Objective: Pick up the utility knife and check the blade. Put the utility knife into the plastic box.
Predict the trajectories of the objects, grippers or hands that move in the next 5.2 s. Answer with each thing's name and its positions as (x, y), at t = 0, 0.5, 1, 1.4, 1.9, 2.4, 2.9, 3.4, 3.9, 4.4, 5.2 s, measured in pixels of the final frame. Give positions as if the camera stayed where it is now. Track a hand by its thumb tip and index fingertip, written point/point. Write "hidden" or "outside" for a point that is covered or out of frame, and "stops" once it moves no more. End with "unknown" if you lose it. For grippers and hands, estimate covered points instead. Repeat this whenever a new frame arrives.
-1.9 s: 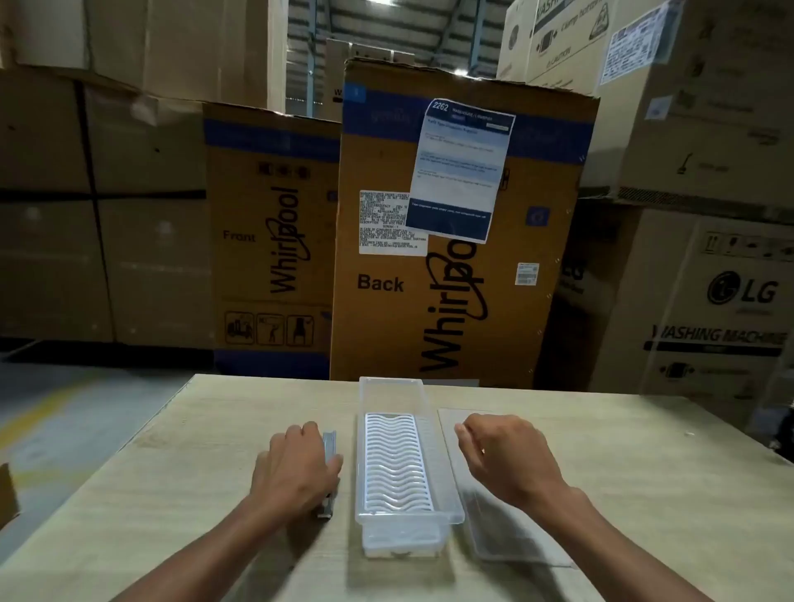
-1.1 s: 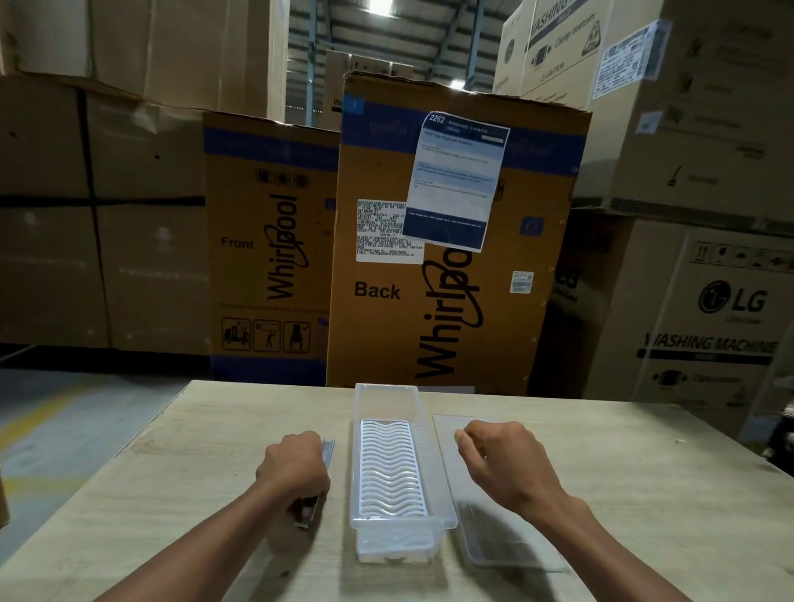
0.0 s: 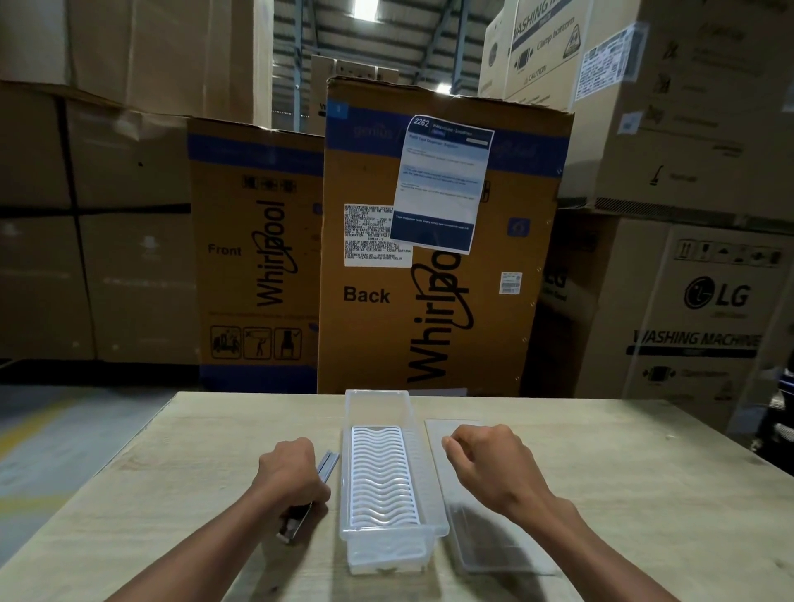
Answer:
metal utility knife: (309, 496) (312, 439) (416, 368) (424, 371) (437, 359) (435, 365) (438, 345) (442, 336) (441, 335) (436, 332) (417, 333)
left hand: (328, 488)/(309, 466) (319, 437)/(309, 438) (424, 356)/(422, 364) (438, 366)/(430, 373) (425, 358)/(442, 362) (422, 353)/(441, 368) (428, 391)/(435, 364) (432, 394)/(438, 364) (430, 397)/(438, 366) (434, 371)/(440, 336) (411, 325)/(424, 321)
right hand: (444, 432)/(450, 453) (447, 430)/(454, 453) (410, 395)/(416, 349) (410, 395)/(429, 319) (422, 377)/(442, 303) (430, 366)/(449, 291) (436, 336)/(452, 267) (444, 316)/(459, 243) (444, 314)/(458, 240) (434, 335)/(446, 263) (411, 373)/(419, 306)

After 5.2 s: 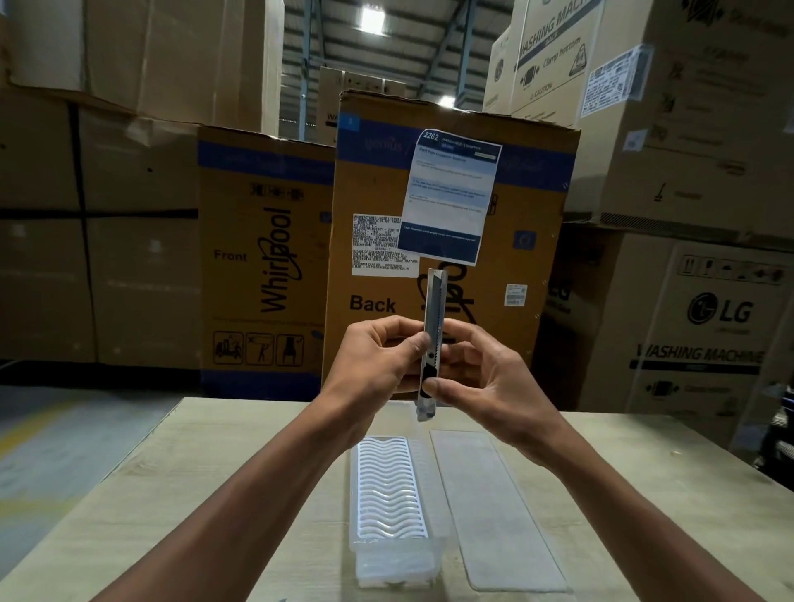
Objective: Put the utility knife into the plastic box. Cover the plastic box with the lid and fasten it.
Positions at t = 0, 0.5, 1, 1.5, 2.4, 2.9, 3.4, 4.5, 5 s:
metal utility knife: (432, 345) (418, 369) (411, 390) (394, 496) stops
translucent plastic lid: (490, 504) (490, 504) (490, 504) (490, 504) (490, 504) (483, 504) (480, 487) (407, 430) (399, 452)
left hand: (427, 338)/(439, 334) (413, 357)/(419, 359) (404, 378)/(409, 382) (384, 398)/(356, 342) (381, 409)/(356, 356) (382, 415)/(360, 363) (372, 412)/(344, 358) (375, 436)/(369, 424) (379, 441)/(362, 410)
right hand: (425, 386)/(435, 319) (406, 415)/(414, 381) (403, 424)/(411, 410) (391, 490)/(389, 470) (387, 436)/(410, 454) (442, 478)/(458, 481) (462, 459)/(465, 451) (427, 420)/(423, 422) (415, 438)/(423, 446)

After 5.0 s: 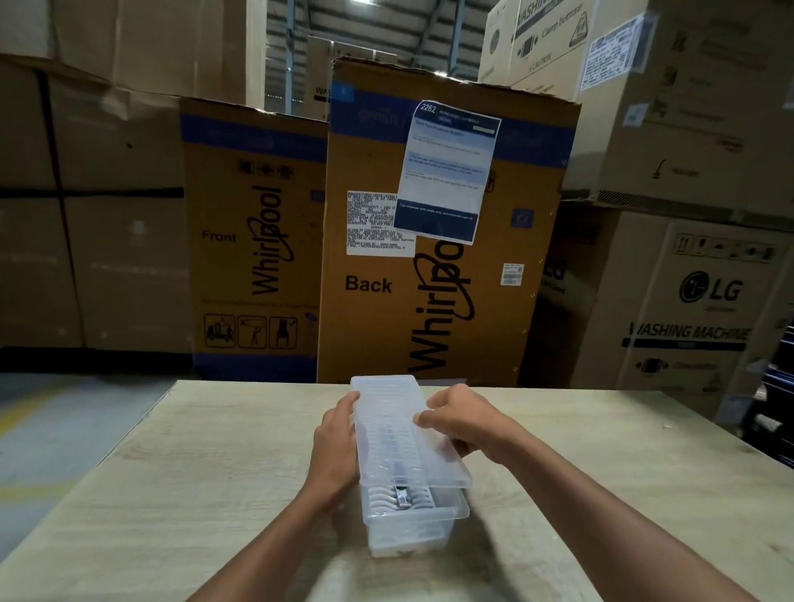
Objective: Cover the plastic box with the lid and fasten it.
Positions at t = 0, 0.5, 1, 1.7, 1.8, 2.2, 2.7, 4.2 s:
translucent plastic lid: (403, 429) (400, 435) (397, 441) (399, 446) (399, 446) (399, 442) stops
left hand: (380, 420)/(362, 390) (365, 412)/(370, 394) (362, 421)/(364, 400) (378, 430)/(371, 422) (383, 448)/(374, 420) (383, 507)/(374, 422) (388, 442)/(378, 423) (380, 398)/(369, 389)
right hand: (417, 416)/(424, 424) (414, 423)/(428, 420) (412, 427)/(425, 415) (416, 445)/(416, 432) (411, 466)/(417, 434) (437, 511)/(419, 435) (411, 430)/(421, 433) (391, 398)/(409, 380)

